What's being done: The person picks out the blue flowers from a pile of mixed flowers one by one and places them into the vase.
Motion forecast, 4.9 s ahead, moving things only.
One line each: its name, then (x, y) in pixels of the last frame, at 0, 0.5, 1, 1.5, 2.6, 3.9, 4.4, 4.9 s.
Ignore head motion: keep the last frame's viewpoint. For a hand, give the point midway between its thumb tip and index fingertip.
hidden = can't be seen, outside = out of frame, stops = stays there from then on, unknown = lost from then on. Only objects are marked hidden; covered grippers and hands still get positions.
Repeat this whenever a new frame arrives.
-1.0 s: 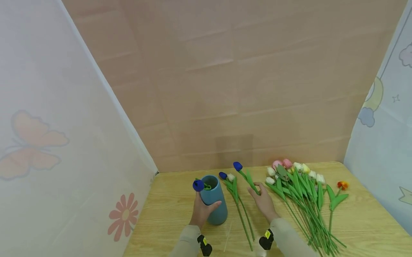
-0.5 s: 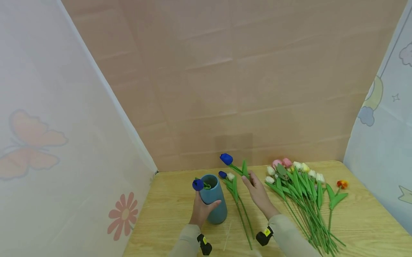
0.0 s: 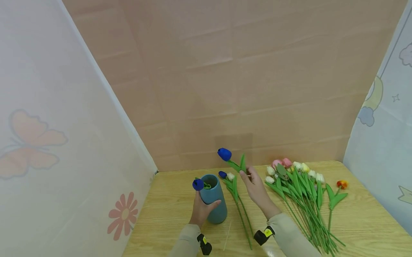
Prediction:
blue tulip: (241, 169) (245, 159) (241, 157) (228, 165) (207, 180) stops
right hand: (244, 173) (246, 162) (242, 160) (228, 167) (224, 182) (245, 219) (249, 214) (253, 213)

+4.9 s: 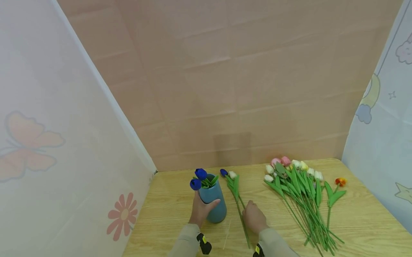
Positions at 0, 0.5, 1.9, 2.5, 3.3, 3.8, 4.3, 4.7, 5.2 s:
blue tulip: (234, 188) (232, 183) (249, 154) (259, 157) (251, 178) (255, 172) (246, 159) (238, 152) (222, 156)
right hand: (252, 212) (252, 203) (268, 182) (264, 180) (257, 185) (258, 179) (248, 163) (242, 155) (225, 159)

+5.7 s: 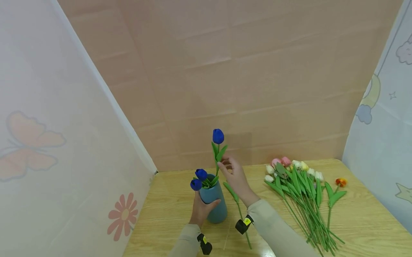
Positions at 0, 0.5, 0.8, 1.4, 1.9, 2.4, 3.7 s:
blue tulip: (218, 160) (209, 176) stops
white tulip: (236, 200) (236, 200) (236, 200) (236, 200) (237, 199) (250, 182) (277, 192)
right hand: (221, 163) (219, 177) (224, 177) (244, 206) (252, 219) (269, 201) (300, 212)

